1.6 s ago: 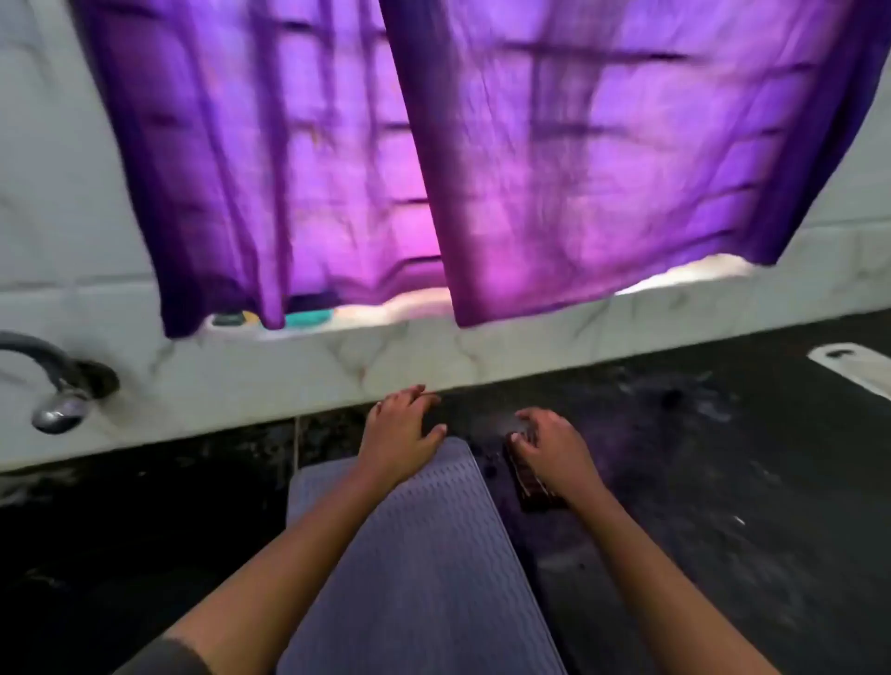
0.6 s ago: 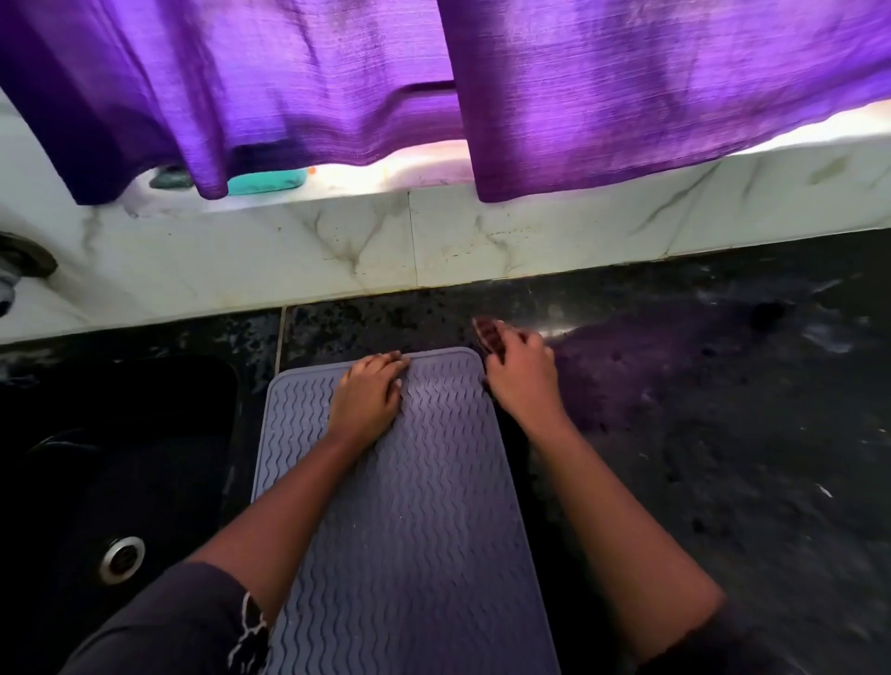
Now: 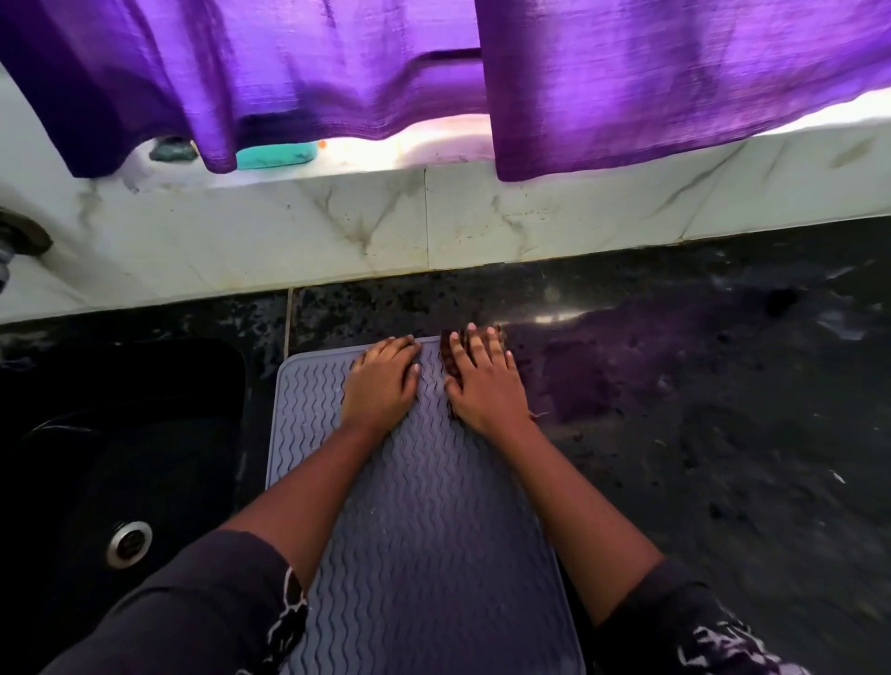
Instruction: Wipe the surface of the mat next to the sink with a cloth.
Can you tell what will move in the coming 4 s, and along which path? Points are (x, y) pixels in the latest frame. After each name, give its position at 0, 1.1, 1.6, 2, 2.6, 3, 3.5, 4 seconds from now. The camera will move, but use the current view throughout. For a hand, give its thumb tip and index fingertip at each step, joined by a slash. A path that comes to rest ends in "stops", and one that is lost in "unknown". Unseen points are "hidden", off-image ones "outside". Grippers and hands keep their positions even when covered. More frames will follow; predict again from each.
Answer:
dark brown checked cloth: (469, 353) (471, 351) (475, 383) (486, 420) (485, 475) (476, 396) (470, 425) (489, 512)
right hand: (447, 372)/(456, 329) (449, 372)/(451, 332) (486, 393)/(479, 356) (470, 454)/(469, 411) (488, 482)/(481, 438) (461, 408)/(467, 372) (449, 433)/(458, 392) (500, 520)/(489, 474)

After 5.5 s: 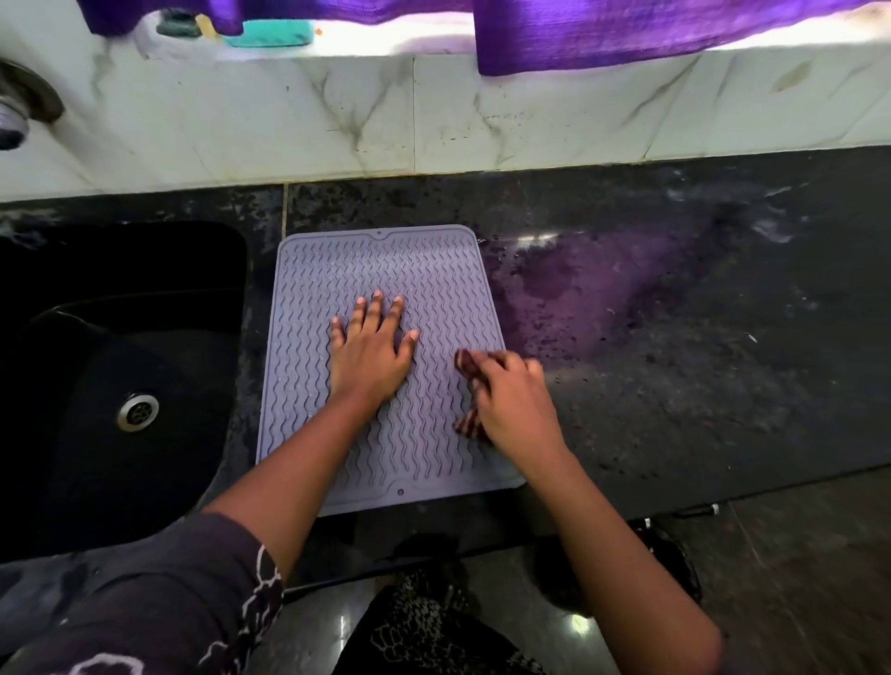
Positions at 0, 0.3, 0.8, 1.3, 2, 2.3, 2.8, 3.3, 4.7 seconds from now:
dark brown checked cloth: (476, 390) (476, 413) (482, 405) (508, 479) (408, 240) (406, 244) (392, 241) (395, 286) (400, 296)
left hand: (412, 329)/(394, 293) (412, 328)/(394, 295) (412, 329)/(394, 295) (412, 329)/(393, 295) (365, 258)/(356, 235) stops
right hand: (478, 376)/(477, 346) (473, 425)/(472, 383) (469, 420)/(476, 383) (512, 481)/(507, 437) (407, 233)/(415, 216) (399, 245)/(407, 219) (375, 240)/(389, 213) (398, 279)/(406, 253) (406, 285)/(413, 268)

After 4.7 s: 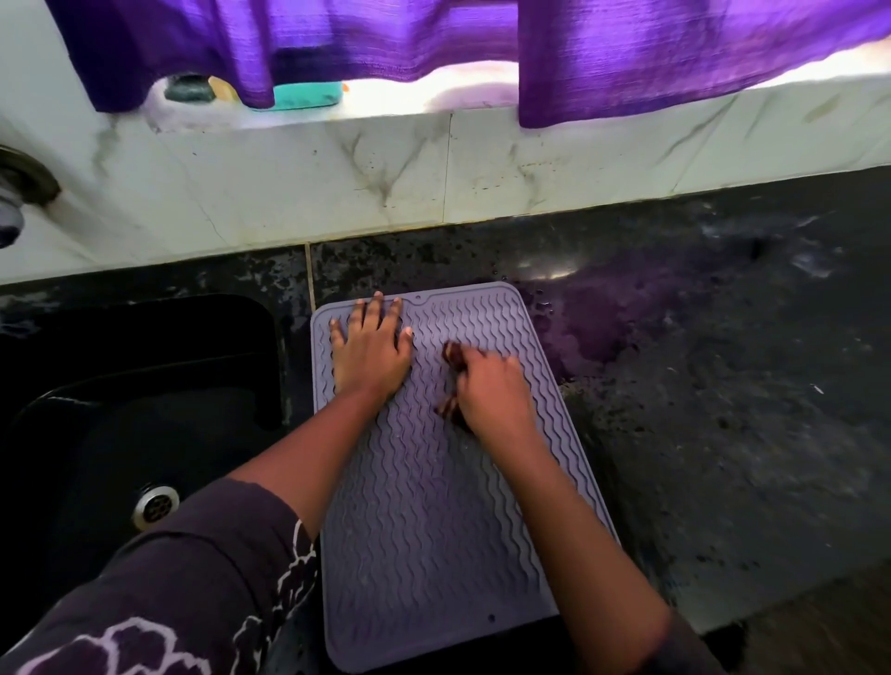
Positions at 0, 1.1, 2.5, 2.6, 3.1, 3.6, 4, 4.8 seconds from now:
dark brown checked cloth: (455, 374) (487, 425) (458, 360) (449, 357) (479, 441) (483, 457) (467, 435) (476, 473)
left hand: (406, 326)/(392, 296) (406, 326)/(393, 297) (406, 328)/(392, 297) (406, 327)/(392, 296) (406, 326)/(393, 296) (430, 442)/(413, 394) stops
right hand: (463, 364)/(465, 341) (495, 399)/(492, 377) (460, 360)/(454, 334) (449, 362)/(443, 334) (483, 428)/(478, 395) (483, 451)/(467, 416) (459, 441)/(455, 401) (471, 483)/(472, 436)

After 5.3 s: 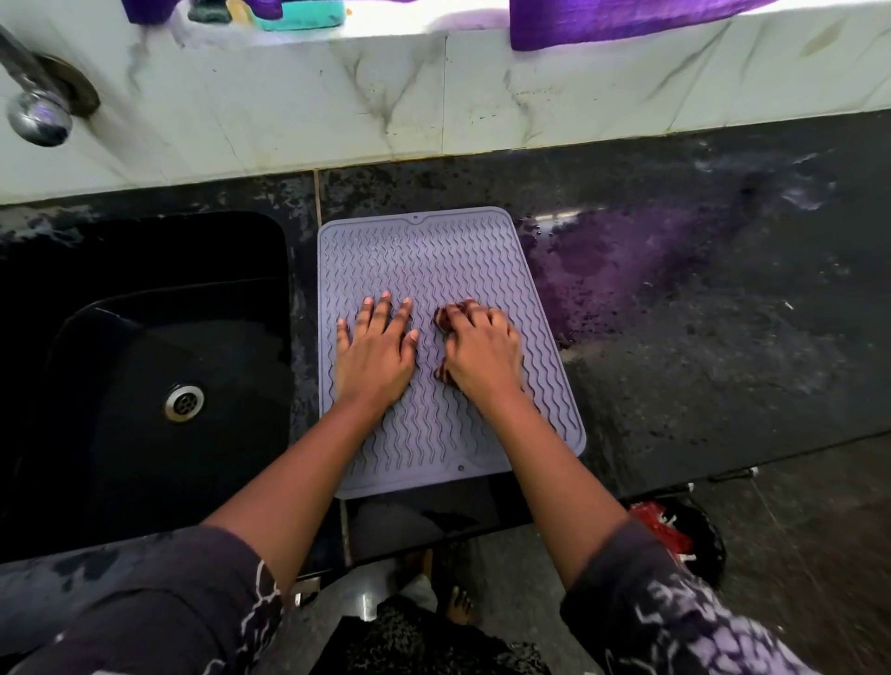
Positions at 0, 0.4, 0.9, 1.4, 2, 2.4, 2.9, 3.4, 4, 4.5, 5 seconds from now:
dark brown checked cloth: (452, 331) (474, 419) (466, 389) (474, 414) (514, 375) (472, 446) (457, 312) (377, 230) (377, 226) (382, 264) (392, 248)
left hand: (413, 328)/(403, 294) (412, 328)/(403, 296) (412, 328)/(403, 295) (411, 328)/(401, 295) (394, 324)/(392, 293) (385, 328)/(391, 294) (349, 277)/(358, 260) (346, 249)/(336, 221) stops
right hand: (452, 330)/(455, 303) (472, 401)/(473, 380) (455, 406)/(460, 364) (463, 419)/(463, 381) (524, 358)/(513, 326) (474, 450)/(464, 407) (450, 276)/(431, 277) (365, 234)/(380, 207) (381, 223)/(386, 200) (384, 258)/(385, 237) (396, 234)/(401, 227)

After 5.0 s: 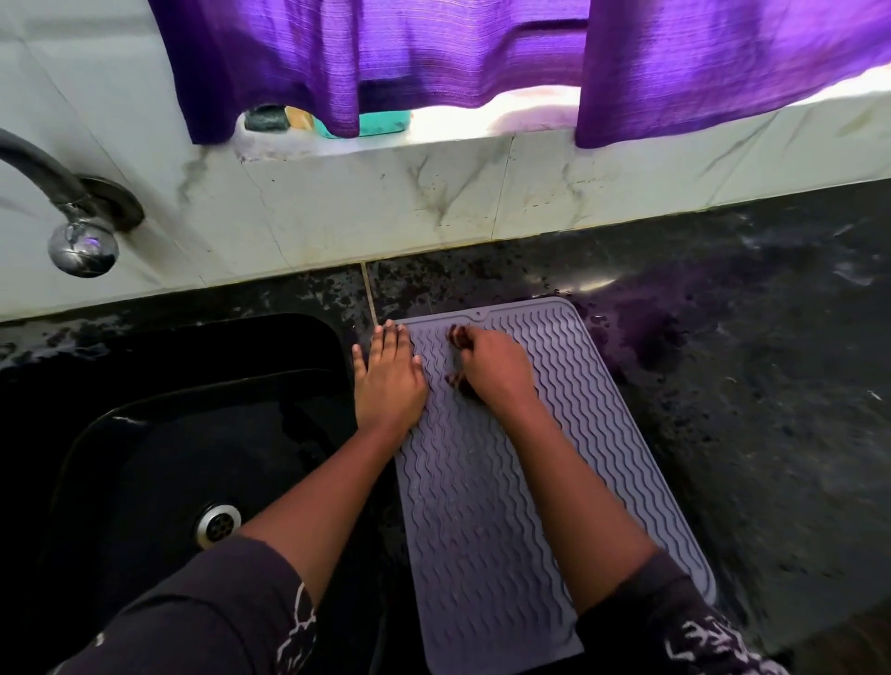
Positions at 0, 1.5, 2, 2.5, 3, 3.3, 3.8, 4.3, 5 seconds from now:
dark brown checked cloth: (462, 355) (462, 357) (465, 402) (475, 436) (488, 473) (480, 432) (512, 490) (506, 503) (526, 567)
left hand: (412, 355)/(397, 320) (407, 354)/(397, 321) (407, 355)/(397, 322) (409, 358)/(403, 326) (423, 424)/(406, 384) (422, 425)/(406, 385) (422, 426)/(406, 386) (422, 425)/(406, 386) (410, 450)/(393, 410)
right hand: (468, 342)/(469, 330) (452, 356)/(438, 334) (460, 403)/(448, 369) (484, 428)/(466, 392) (481, 482)/(476, 439) (488, 430)/(475, 397) (518, 472)/(498, 450) (511, 511)/(494, 471) (529, 580)/(492, 543)

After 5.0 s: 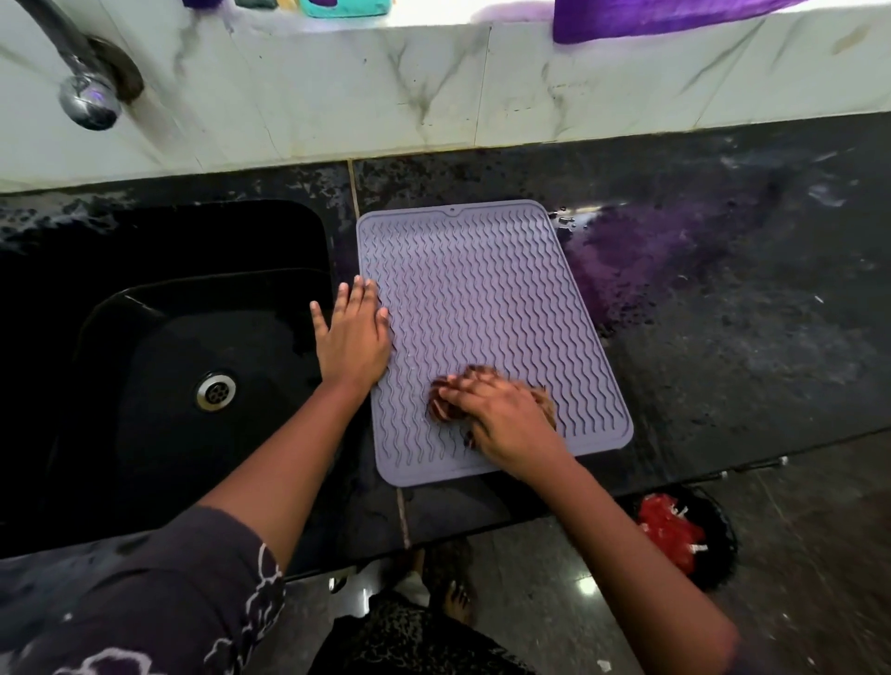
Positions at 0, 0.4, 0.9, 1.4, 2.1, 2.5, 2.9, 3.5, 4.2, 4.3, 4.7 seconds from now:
dark brown checked cloth: (466, 399) (461, 366) (476, 450) (479, 466) (464, 435) (397, 223) (376, 223) (368, 226) (375, 231) (376, 234) (382, 282)
left hand: (377, 309)/(365, 278) (378, 308)/(366, 278) (375, 306)/(365, 278) (371, 307)/(362, 278) (368, 303)/(362, 276) (348, 246)/(344, 218) (351, 242)/(352, 212) stops
right hand: (467, 408)/(439, 380) (457, 376)/(438, 343) (493, 443)/(455, 411) (485, 468)/(464, 421) (469, 431)/(452, 392) (406, 203)/(404, 194) (358, 230)/(374, 204) (361, 230)/(366, 206) (370, 238)/(375, 215) (369, 246)/(378, 219) (388, 270)/(380, 260)

